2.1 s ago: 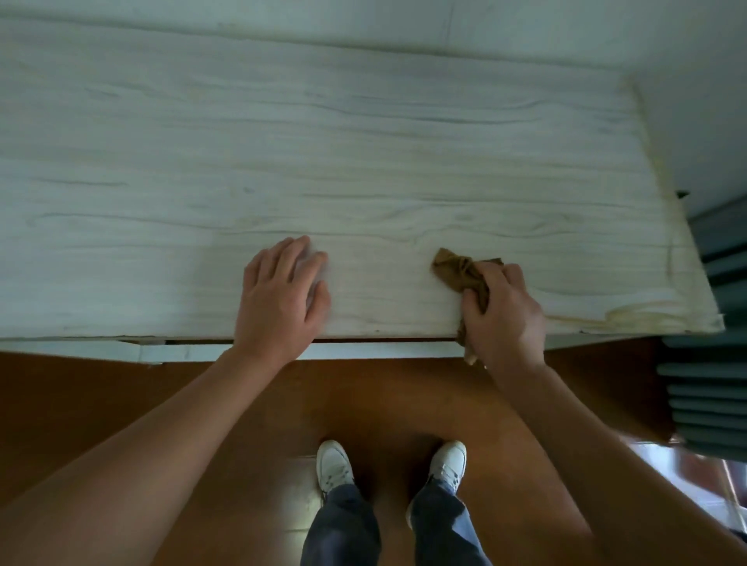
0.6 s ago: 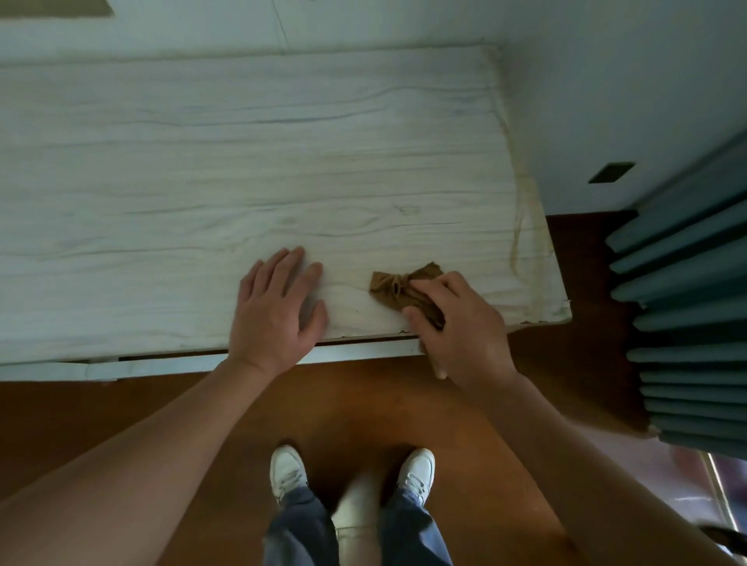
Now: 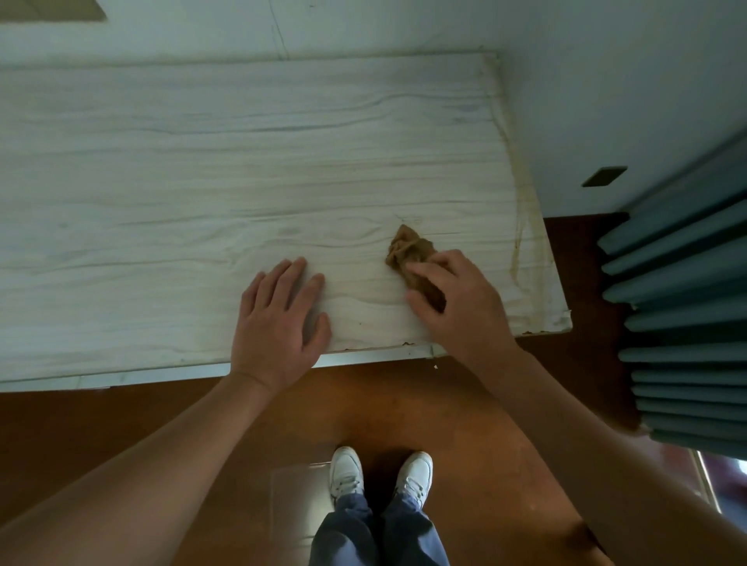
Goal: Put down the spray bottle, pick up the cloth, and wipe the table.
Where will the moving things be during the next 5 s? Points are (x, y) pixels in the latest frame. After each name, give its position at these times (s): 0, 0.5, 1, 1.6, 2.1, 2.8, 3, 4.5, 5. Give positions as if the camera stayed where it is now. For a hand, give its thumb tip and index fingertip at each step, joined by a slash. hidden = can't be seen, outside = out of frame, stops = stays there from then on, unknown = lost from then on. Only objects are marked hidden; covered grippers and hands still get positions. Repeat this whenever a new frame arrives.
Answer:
brown cloth: (414, 261) (408, 262) (396, 283) (396, 293) (487, 281) (494, 283) (529, 228) (423, 188) (387, 157)
left hand: (321, 311)/(312, 274) (320, 311)/(313, 276) (322, 312)/(313, 277) (322, 312)/(313, 279) (323, 315)/(314, 280) (447, 285)/(426, 258) (442, 286)/(428, 256) (441, 283)/(424, 259) (281, 210)/(269, 185)
right hand: (411, 288)/(412, 263) (411, 294)/(415, 250) (402, 312)/(402, 276) (394, 318)/(401, 287) (494, 304)/(497, 277) (517, 299)/(499, 276) (546, 244)/(533, 222) (434, 207)/(426, 183) (393, 177)/(393, 154)

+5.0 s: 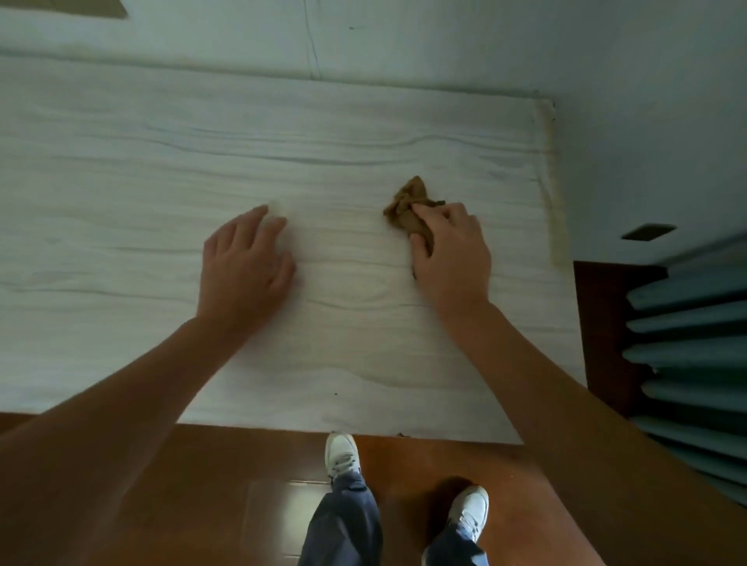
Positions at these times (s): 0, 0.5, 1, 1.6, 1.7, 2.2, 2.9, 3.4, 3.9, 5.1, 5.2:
brown cloth: (412, 211) (435, 176) (372, 128) (336, 187) (363, 186) (514, 107) (525, 107) (524, 113) (531, 182) (550, 248) (546, 279)
left hand: (285, 258)/(277, 225) (282, 250)/(276, 218) (281, 249)/(277, 217) (286, 250)/(280, 218) (291, 241)/(280, 219) (444, 227)/(440, 200) (443, 226)/(441, 197) (442, 226)/(439, 197) (445, 226)/(442, 196) (422, 338)/(421, 295) (421, 337)/(420, 294)
right hand: (415, 235)/(419, 207) (443, 193)/(444, 163) (386, 141)/(379, 115) (360, 200)/(342, 182) (390, 198)/(371, 181) (533, 122)/(524, 97) (544, 124)/(536, 98) (549, 126)/(537, 103) (557, 201)/(547, 173) (562, 271)/(559, 243) (562, 304)/(559, 276)

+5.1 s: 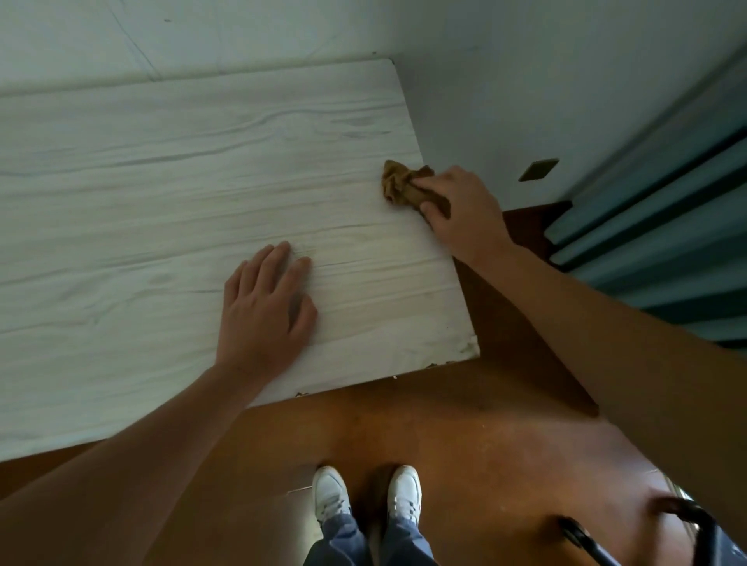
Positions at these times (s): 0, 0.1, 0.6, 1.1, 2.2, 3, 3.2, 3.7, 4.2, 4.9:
brown cloth: (409, 188) (409, 216) (422, 307) (358, 342) (367, 293) (325, 298) (354, 294) (341, 304) (336, 301) (333, 238)
left hand: (303, 298)/(299, 260) (302, 298)/(297, 259) (300, 297)/(299, 259) (302, 302)/(294, 267) (198, 351)/(192, 314) stops
right hand: (423, 206)/(416, 182) (428, 235)/(420, 211) (452, 324)/(440, 299) (374, 368)/(362, 333) (359, 304)/(367, 271) (301, 222)/(299, 215) (371, 228)/(376, 225) (322, 281)/(323, 249) (334, 312)/(334, 287) (328, 231)/(319, 199)

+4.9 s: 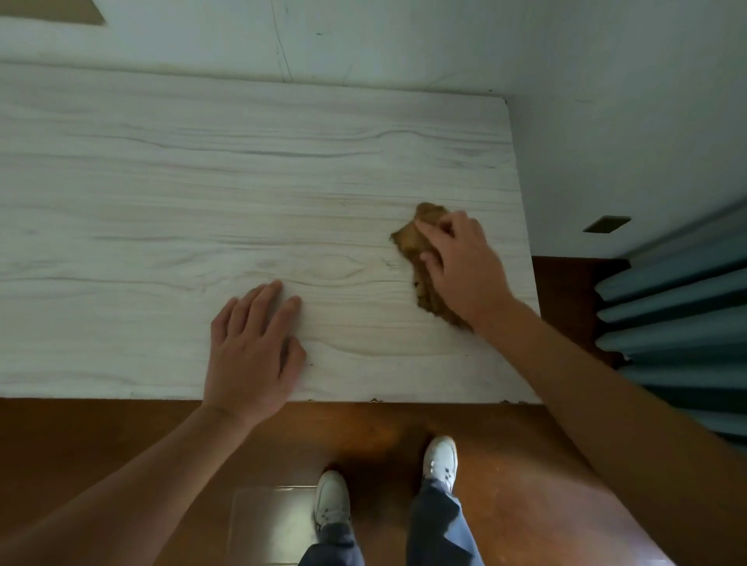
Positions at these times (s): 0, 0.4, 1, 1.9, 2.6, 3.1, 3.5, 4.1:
brown cloth: (428, 259) (391, 261) (463, 112) (427, 212) (495, 323) (439, 352) (312, 348) (34, 363)
left hand: (293, 338)/(290, 303) (308, 323)/(296, 295) (359, 272)/(343, 242) (340, 272)/(338, 247) (279, 322)/(283, 283) (279, 322)/(282, 284) (121, 348)/(140, 313) outside
right hand: (426, 252)/(423, 221) (407, 273)/(386, 250) (477, 113)/(461, 97) (437, 219)/(429, 193) (505, 338)/(503, 304) (439, 368)/(447, 334) (307, 364)/(325, 331) (37, 378)/(45, 342)

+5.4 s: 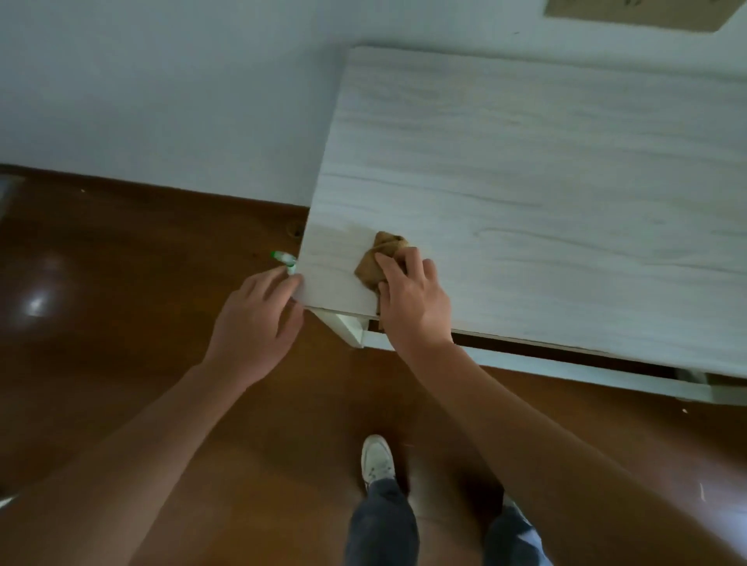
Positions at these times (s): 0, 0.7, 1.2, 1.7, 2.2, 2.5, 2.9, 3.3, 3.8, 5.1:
brown cloth: (381, 264) (337, 255) (345, 224) (397, 91) (342, 130) (367, 132) (377, 144) (382, 145) (384, 150) (393, 62)
left hand: (300, 301)/(295, 279) (268, 274)/(270, 256) (287, 252)/(284, 236) (352, 231)/(340, 212) (358, 240)/(340, 217) (362, 227)/(341, 216) (344, 178)/(335, 171) (370, 97)/(371, 83) (372, 121)/(372, 112) (359, 76)/(358, 74)
right hand: (385, 281)/(383, 254) (345, 271)/(336, 246) (355, 238)/(346, 217) (408, 89)/(401, 76) (360, 137)/(342, 126) (382, 139)/(381, 119) (393, 150)/(395, 141) (405, 151)/(416, 149) (407, 163)/(406, 157) (431, 67)/(431, 60)

